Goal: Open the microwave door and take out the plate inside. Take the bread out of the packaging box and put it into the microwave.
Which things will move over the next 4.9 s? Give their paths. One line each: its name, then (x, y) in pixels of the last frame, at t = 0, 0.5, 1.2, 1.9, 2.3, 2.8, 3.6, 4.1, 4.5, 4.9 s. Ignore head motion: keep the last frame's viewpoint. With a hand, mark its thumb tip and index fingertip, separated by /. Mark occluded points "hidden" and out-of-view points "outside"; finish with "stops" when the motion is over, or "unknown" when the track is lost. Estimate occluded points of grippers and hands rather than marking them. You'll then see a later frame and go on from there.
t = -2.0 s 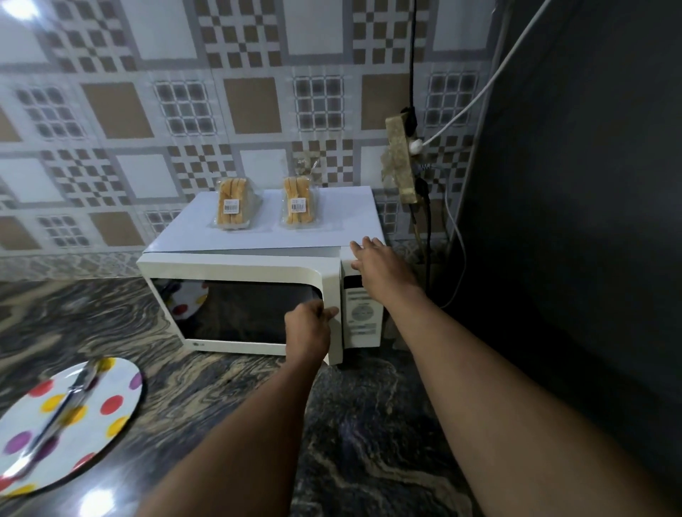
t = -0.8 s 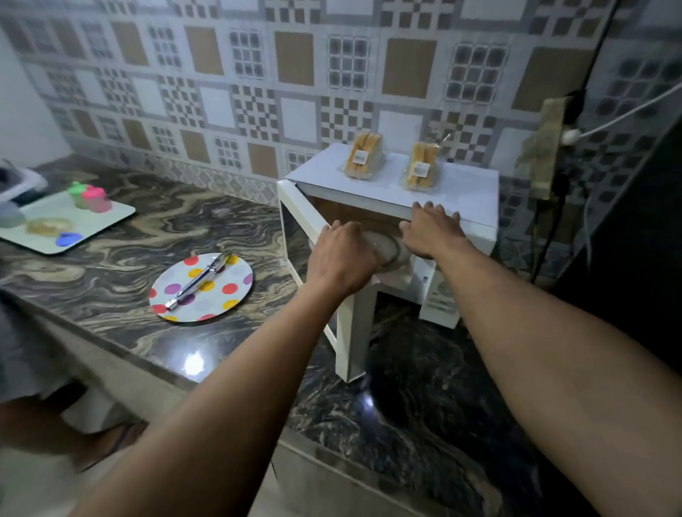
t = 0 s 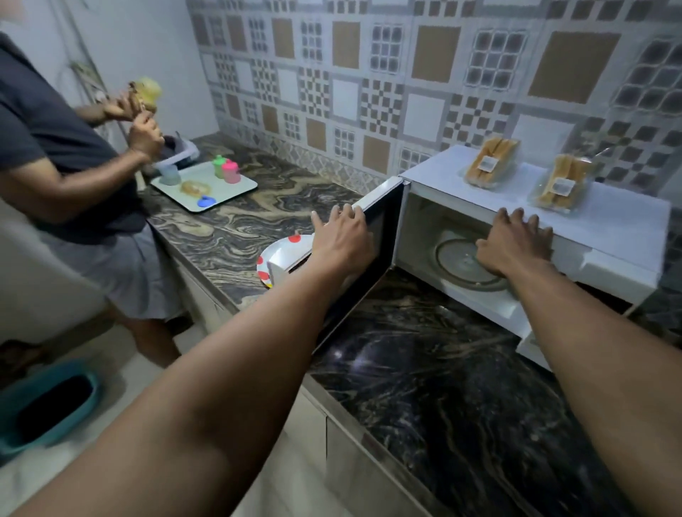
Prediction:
white microwave door: (352, 272) (328, 255) (321, 233) (317, 246) stops
triangular sandwich bread: (564, 181) (564, 181) (564, 181) (564, 181) (567, 173) (560, 186) (492, 271) (465, 340) (455, 361) (457, 363)
triangular sandwich bread: (491, 161) (491, 161) (491, 161) (491, 161) (497, 151) (477, 158) (404, 233) (397, 298) (390, 310) (389, 310)
clear plastic clamshell box: (563, 185) (563, 185) (563, 185) (563, 185) (565, 177) (558, 190) (490, 275) (465, 342) (455, 363) (457, 365)
clear plastic clamshell box: (490, 164) (490, 164) (490, 164) (490, 164) (495, 154) (477, 160) (402, 236) (395, 299) (389, 310) (389, 310)
left hand: (370, 232)/(356, 217) (356, 219)/(347, 191) (396, 207)/(397, 185) (507, 170)/(480, 127) (510, 182)/(481, 137) (488, 192)/(462, 158) (415, 272)/(387, 230) (405, 333)/(383, 289) (398, 341)/(377, 309) (397, 342)/(376, 303)
right hand: (481, 242)/(505, 210) (468, 238)/(498, 203) (487, 221)/(518, 196) (531, 176)/(610, 156) (529, 185)/(589, 178) (516, 201)/(583, 193) (441, 287)/(514, 286) (430, 349)/(491, 352) (422, 363)/(474, 372) (423, 365)/(473, 374)

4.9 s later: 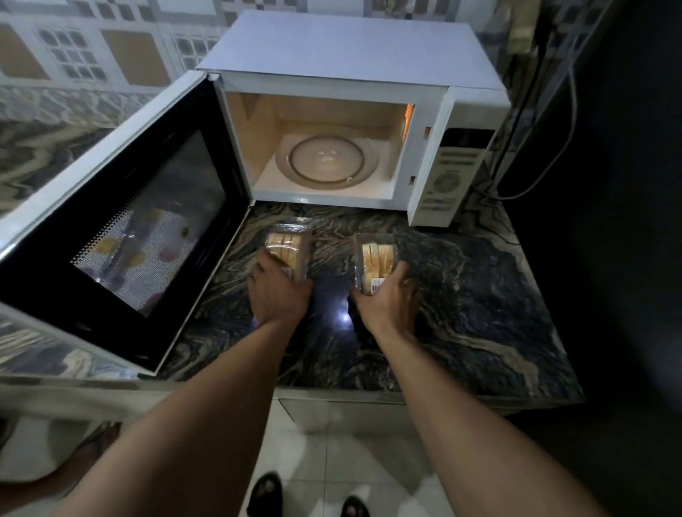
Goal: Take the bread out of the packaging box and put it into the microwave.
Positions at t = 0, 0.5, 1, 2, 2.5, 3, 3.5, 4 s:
triangular sandwich bread: (377, 267) (378, 271) (379, 273) (379, 273) (379, 273) (377, 258) (381, 254) (401, 256)
clear plastic clamshell box: (376, 268) (376, 274) (378, 276) (381, 273) (380, 261) (374, 235) (372, 237) (382, 260)
left hand: (311, 282)/(264, 254) (322, 282)/(284, 247) (361, 332)/(366, 330) (345, 287)/(337, 260) (369, 216)/(368, 193) (364, 197)/(368, 200) (365, 199)/(363, 183) (367, 212)/(366, 188)
right hand: (350, 288)/(395, 268) (373, 284)/(395, 260) (383, 310)/(383, 317) (391, 262)/(389, 266) (397, 248)/(409, 242) (369, 274)/(397, 256) (380, 263)/(392, 261) (393, 271)/(414, 264)

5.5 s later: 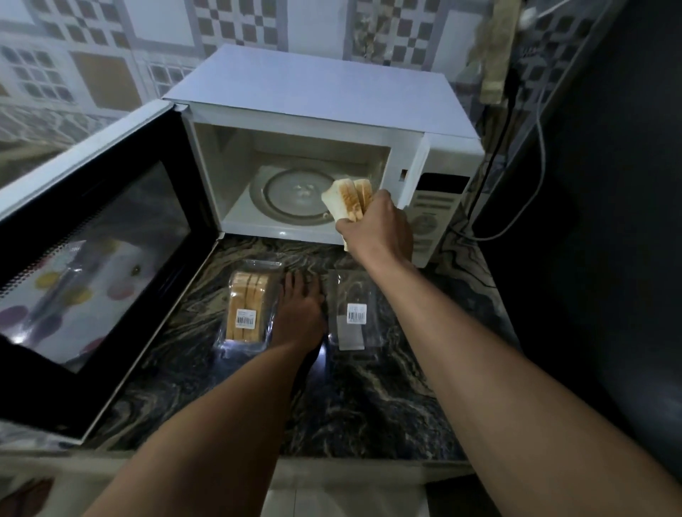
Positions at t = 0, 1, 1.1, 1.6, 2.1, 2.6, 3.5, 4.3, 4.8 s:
triangular sandwich bread: (350, 203) (319, 179) (319, 179) (320, 187) stops
triangular sandwich bread: (247, 307) (247, 307) (247, 307) (247, 307) (247, 307) (247, 307) (244, 298) (237, 299) (246, 282)
clear plastic clamshell box: (248, 310) (248, 310) (248, 310) (248, 310) (248, 310) (248, 310) (247, 299) (245, 279) (247, 264)
left hand: (320, 294)/(313, 272) (322, 278)/(320, 260) (321, 280)/(320, 261) (322, 285)/(316, 268) (313, 362)/(318, 331) (214, 355)/(207, 348) (225, 349)/(226, 339) (223, 264)/(236, 242) (227, 232)/(234, 222)
right hand: (340, 219)/(369, 207) (307, 186)/(330, 177) (306, 186)/(328, 178) (317, 216)/(320, 215) (309, 257)/(311, 234) (254, 342)/(245, 323) (244, 333)/(243, 325) (252, 257)/(251, 235) (224, 302)/(243, 306)

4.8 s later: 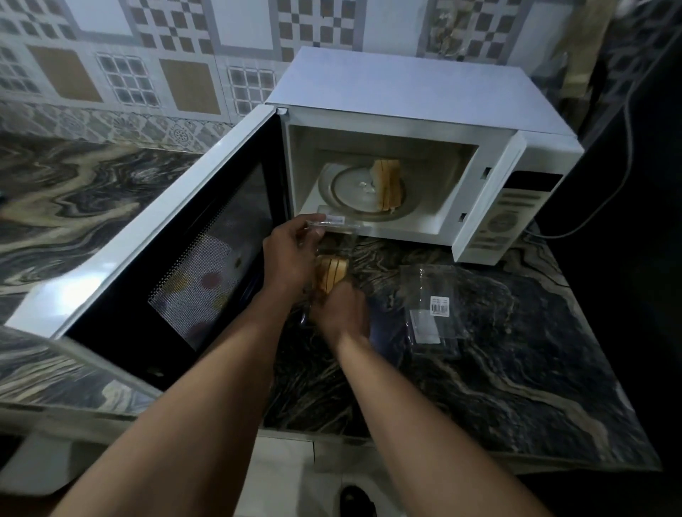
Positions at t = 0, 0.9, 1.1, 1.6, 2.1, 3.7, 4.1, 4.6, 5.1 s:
triangular sandwich bread: (332, 276) (330, 272) (331, 271) (366, 278) (380, 265) (360, 171) (361, 181) stops
clear plastic clamshell box: (329, 259) (326, 249) (321, 255) (310, 280) (306, 291) stops
left hand: (320, 229)/(327, 219) (307, 229)/(316, 218) (301, 232)/(312, 222) (289, 257)/(301, 239) (298, 290)/(303, 265) (383, 279)/(378, 257) (381, 297)/(376, 272) (373, 332)/(372, 296) (323, 364)/(321, 356)
right hand: (312, 294)/(326, 298) (317, 282)/(339, 281) (318, 284)/(334, 291) (355, 294)/(378, 287) (368, 280)/(396, 274) (351, 173)/(356, 175) (368, 179)/(367, 181) (375, 235)/(383, 229) (317, 291)/(334, 291)

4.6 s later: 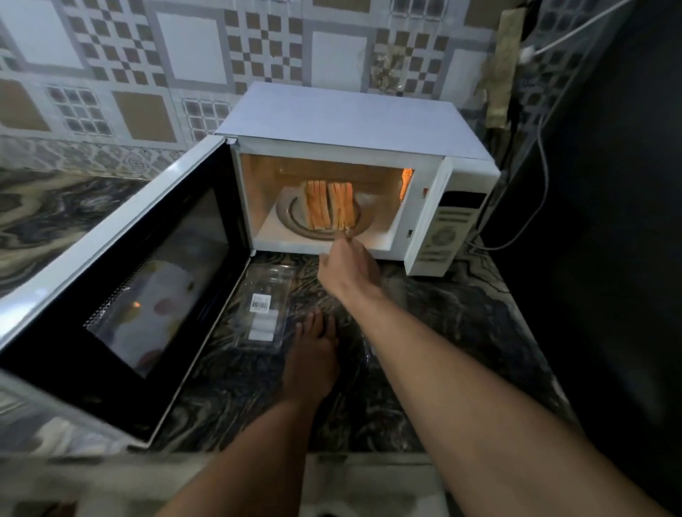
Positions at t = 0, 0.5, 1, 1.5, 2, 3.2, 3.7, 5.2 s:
clear plastic clamshell box: (383, 320) (383, 320) (383, 320) (383, 320) (383, 320) (382, 328) (375, 328) (400, 266)
clear plastic clamshell box: (263, 306) (263, 306) (269, 309) (277, 311) (279, 313) (285, 322) (285, 322) (284, 247)
left hand: (332, 348)/(330, 313) (281, 383)/(279, 376) (241, 335)/(237, 336) (253, 335)/(240, 342) (252, 343)/(244, 342) (366, 358)/(362, 357) (358, 365)/(358, 363) (325, 280)/(265, 258)
right hand: (326, 253)/(334, 247) (272, 309)/(289, 309) (278, 334)/(282, 320) (283, 343)/(289, 329) (281, 352)/(289, 353) (397, 353)/(394, 344) (391, 358)/(387, 359) (363, 302)/(430, 271)

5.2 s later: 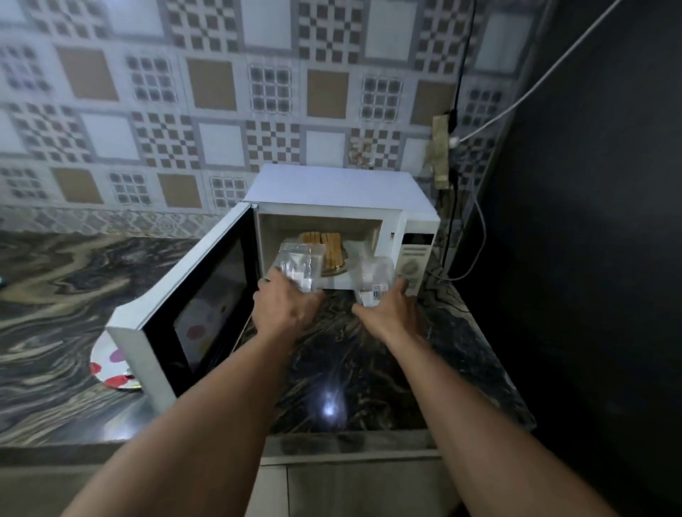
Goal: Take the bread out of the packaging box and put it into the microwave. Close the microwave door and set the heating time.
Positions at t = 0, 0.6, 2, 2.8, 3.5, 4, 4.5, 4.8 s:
white microwave door: (200, 304) (200, 304) (200, 304) (205, 309) (218, 315) (274, 294) (314, 264) (319, 250)
clear plastic clamshell box: (372, 277) (385, 185) (364, 169) (365, 176) stops
clear plastic clamshell box: (297, 267) (303, 167) (314, 166) (312, 172) stops
left hand: (323, 289)/(282, 278) (326, 191)/(286, 175) (328, 178)/(292, 165) (191, 233)/(196, 246) (211, 253)/(219, 239) (276, 271)/(287, 252) (340, 232)/(328, 205) (352, 219)/(333, 191)
right hand: (350, 305)/(394, 283) (369, 202)/(417, 184) (354, 177)/(381, 164) (213, 250)/(255, 227) (199, 291)/(228, 276) (291, 295)/(310, 250) (377, 246)/(382, 214) (387, 224)/(387, 197)

